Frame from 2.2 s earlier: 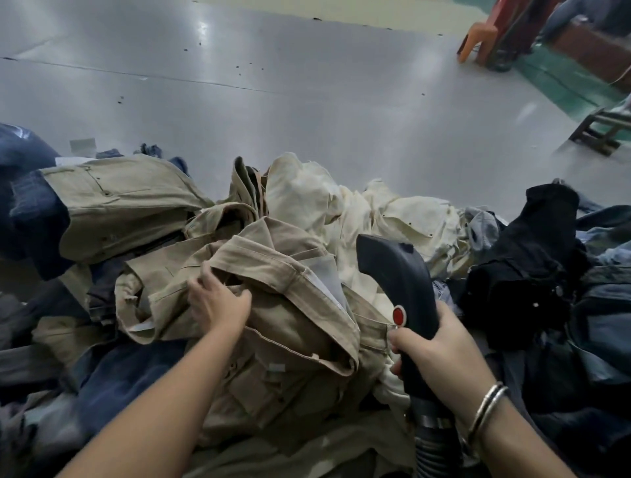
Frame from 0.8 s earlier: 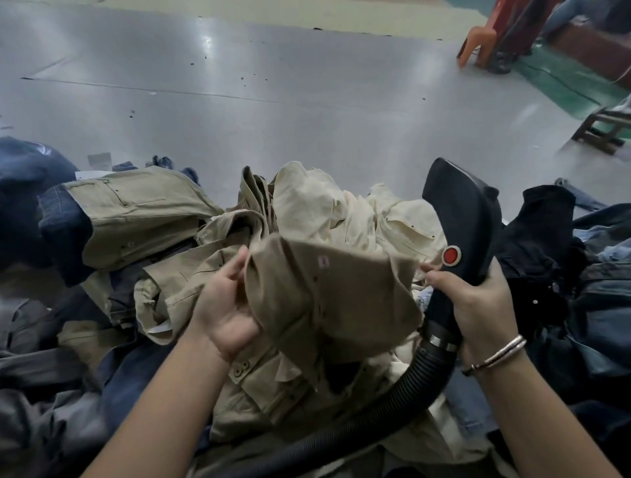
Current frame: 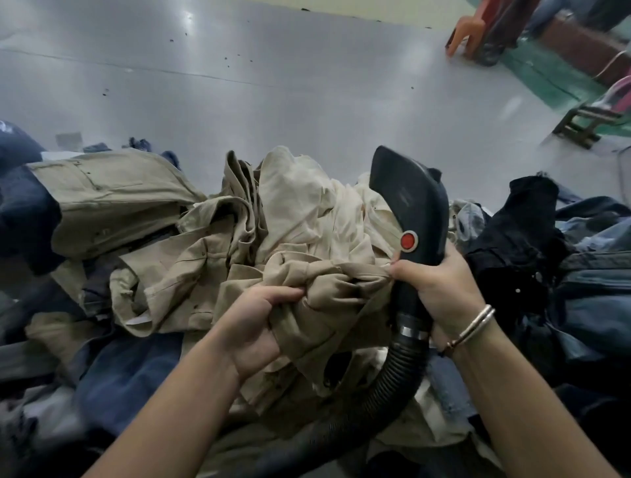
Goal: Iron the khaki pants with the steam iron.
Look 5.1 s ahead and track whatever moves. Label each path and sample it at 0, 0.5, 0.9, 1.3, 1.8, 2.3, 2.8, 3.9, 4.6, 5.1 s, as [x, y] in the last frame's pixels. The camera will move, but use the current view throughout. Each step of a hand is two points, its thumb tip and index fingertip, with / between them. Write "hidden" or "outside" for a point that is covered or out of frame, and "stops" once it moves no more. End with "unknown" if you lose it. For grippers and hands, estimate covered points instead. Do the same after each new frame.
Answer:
black handheld steam iron with hose: [424, 232] [430, 231] [406, 243] [416, 301] [423, 282] [411, 305] [424, 300] [421, 268] [422, 249] [399, 251]
khaki pants: [320, 315] [328, 328] [326, 327] [298, 314] [313, 313] [305, 320] [309, 318] [312, 311] [329, 318] [324, 329]
left hand: [308, 297]/[332, 284] [353, 298]/[368, 305] [329, 284]/[351, 283] [291, 267]/[300, 253] [308, 278]/[321, 258] [306, 276]/[311, 251] [304, 281]/[318, 251] [300, 276]/[311, 253] [347, 289]/[345, 281] [318, 277]/[347, 282]
right hand: [384, 266]/[396, 251] [389, 273]/[396, 255] [372, 279]/[387, 258] [414, 369]/[392, 318] [402, 341]/[397, 298] [403, 364]/[385, 317] [415, 362]/[401, 324] [375, 314]/[399, 290] [374, 268]/[392, 261] [357, 286]/[369, 278]

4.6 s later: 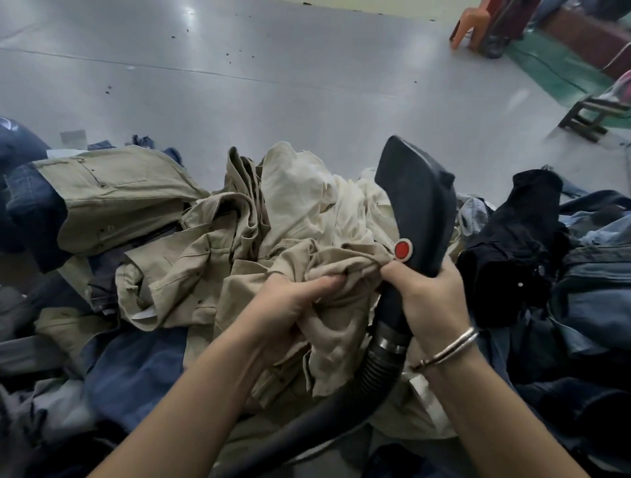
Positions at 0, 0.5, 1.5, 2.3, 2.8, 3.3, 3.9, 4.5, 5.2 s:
black handheld steam iron with hose: [422, 241] [400, 244] [426, 236] [399, 248] [420, 302] [422, 256] [411, 270] [411, 272] [422, 253]
khaki pants: [330, 310] [326, 321] [335, 292] [324, 301] [299, 300] [315, 300] [317, 298] [321, 305] [332, 312]
left hand: [348, 282]/[346, 274] [319, 270]/[348, 275] [334, 262]/[370, 267] [310, 256]/[358, 272] [264, 233]/[305, 239] [294, 245]/[325, 252] [302, 247]/[317, 256] [310, 260]/[327, 252] [333, 282]/[345, 284]
right hand: [375, 261]/[392, 254] [358, 278]/[370, 271] [379, 262]/[391, 251] [360, 262]/[373, 259] [398, 327]/[397, 302] [397, 282]/[401, 288] [391, 287]/[401, 302] [383, 280]/[399, 297] [376, 284]/[383, 285]

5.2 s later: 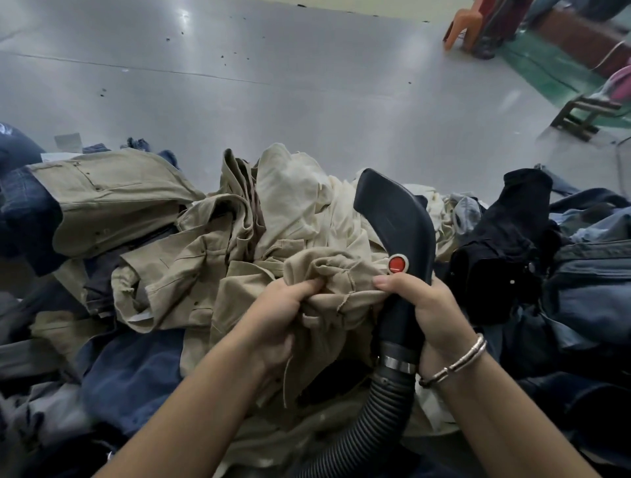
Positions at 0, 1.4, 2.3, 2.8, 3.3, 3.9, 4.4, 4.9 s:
black handheld steam iron with hose: [412, 251] [388, 254] [407, 262] [404, 252] [403, 254] [397, 307] [437, 276] [418, 266]
khaki pants: [325, 310] [331, 321] [337, 318] [329, 318] [326, 312] [287, 299] [295, 302] [304, 309]
left hand: [326, 281]/[338, 283] [320, 259]/[370, 278] [333, 276]/[340, 270] [326, 276]/[357, 283] [311, 255]/[367, 277] [251, 230]/[289, 234] [259, 233]/[295, 237] [272, 243]/[316, 249]
right hand: [368, 282]/[374, 283] [347, 291]/[354, 273] [364, 291]/[378, 281] [357, 277]/[368, 264] [352, 283]/[355, 269] [399, 312]/[394, 366] [444, 268]/[409, 328] [403, 249]/[407, 317]

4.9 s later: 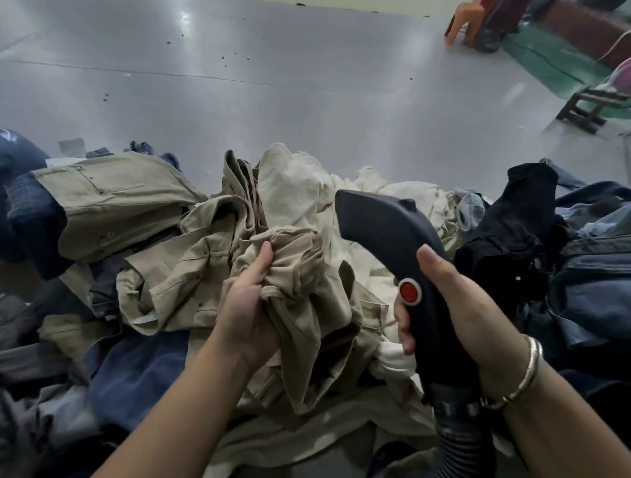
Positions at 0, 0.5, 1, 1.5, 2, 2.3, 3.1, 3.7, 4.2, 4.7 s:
black handheld steam iron with hose: [419, 266] [421, 275] [418, 301] [429, 268] [407, 281] [434, 280] [428, 259] [433, 263] [439, 261] [406, 268]
khaki pants: [306, 310] [312, 311] [306, 317] [305, 315] [318, 315] [315, 310] [327, 310] [331, 307] [324, 319] [323, 321]
left hand: [272, 245]/[317, 250] [284, 249]/[315, 251] [305, 267]/[315, 251] [296, 250]/[316, 251] [321, 289]/[321, 256] [300, 288]/[312, 254] [317, 301]/[327, 264] [334, 283]/[345, 257] [318, 278]/[335, 268] [297, 248]/[336, 263]
right hand: [404, 250]/[408, 319] [405, 265]/[405, 324] [408, 310]/[422, 353] [422, 264]/[407, 321] [371, 284]/[399, 327] [433, 280]/[425, 337] [400, 252]/[413, 313] [407, 255]/[417, 307] [388, 259]/[401, 281] [356, 300]/[368, 282]

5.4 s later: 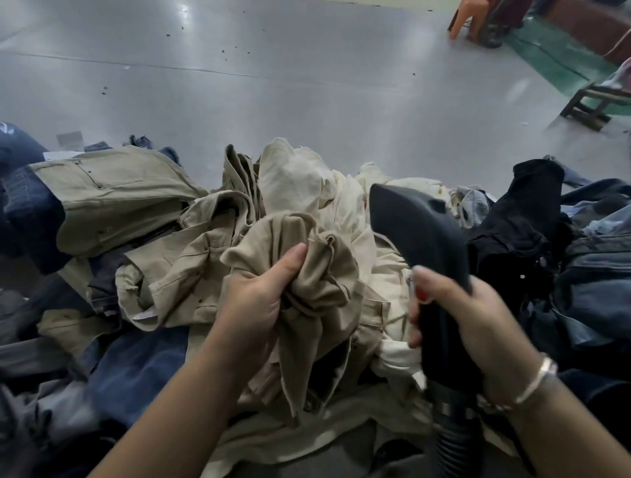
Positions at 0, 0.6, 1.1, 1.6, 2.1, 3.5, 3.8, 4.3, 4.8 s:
black handheld steam iron with hose: [440, 271] [449, 270] [447, 267] [442, 274] [434, 260] [431, 306] [447, 259] [422, 246] [406, 269]
khaki pants: [311, 301] [319, 309] [320, 309] [320, 312] [331, 313] [314, 316] [337, 322] [306, 309] [282, 313]
left hand: [306, 250]/[318, 241] [321, 268]/[329, 251] [317, 265]/[329, 253] [319, 267]/[330, 259] [337, 282]/[347, 267] [288, 241]/[332, 246] [340, 261]/[349, 254] [271, 244]/[272, 253] [264, 294]/[258, 268]
right hand: [393, 292]/[415, 302] [399, 275]/[432, 304] [396, 283]/[432, 317] [394, 271]/[428, 313] [377, 275]/[393, 275] [399, 357]/[425, 359] [399, 268]/[400, 273] [381, 267]/[391, 262] [380, 296]/[382, 283]

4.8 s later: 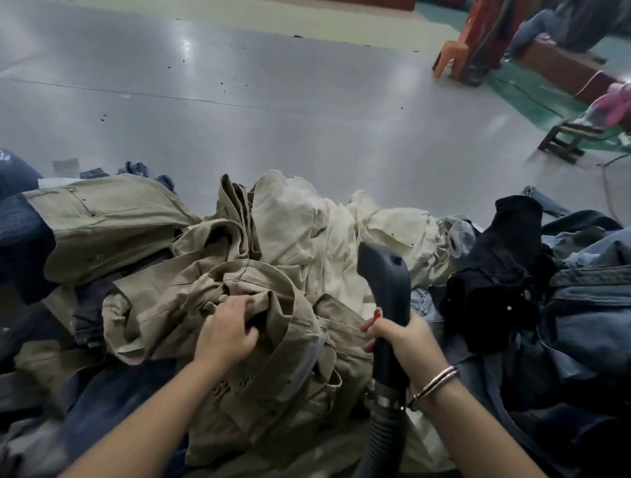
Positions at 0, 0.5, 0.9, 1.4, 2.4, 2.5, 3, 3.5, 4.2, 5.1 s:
black handheld steam iron with hose: [392, 304] [355, 297] [413, 271] [413, 273] [393, 276] [390, 277] [414, 269] [411, 273] [420, 297] [403, 338]
khaki pants: [271, 345] [293, 321] [293, 339] [289, 338] [317, 337] [321, 349] [302, 348] [322, 355] [302, 340] [302, 333]
left hand: [253, 325]/[248, 298] [273, 278]/[283, 271] [246, 297]/[272, 272] [336, 238]/[331, 266] [329, 287]/[337, 278] [334, 306]/[347, 291] [290, 303]/[318, 291] [317, 304]/[341, 301] [250, 269]/[301, 277] [253, 272]/[303, 269]
right hand: [368, 330]/[370, 317] [317, 310]/[338, 302] [376, 293]/[387, 291] [360, 290]/[378, 282] [333, 297]/[362, 285] [330, 294]/[360, 282] [368, 290]/[368, 291] [391, 298]/[380, 294] [380, 305]/[393, 321] [383, 376]/[395, 390]

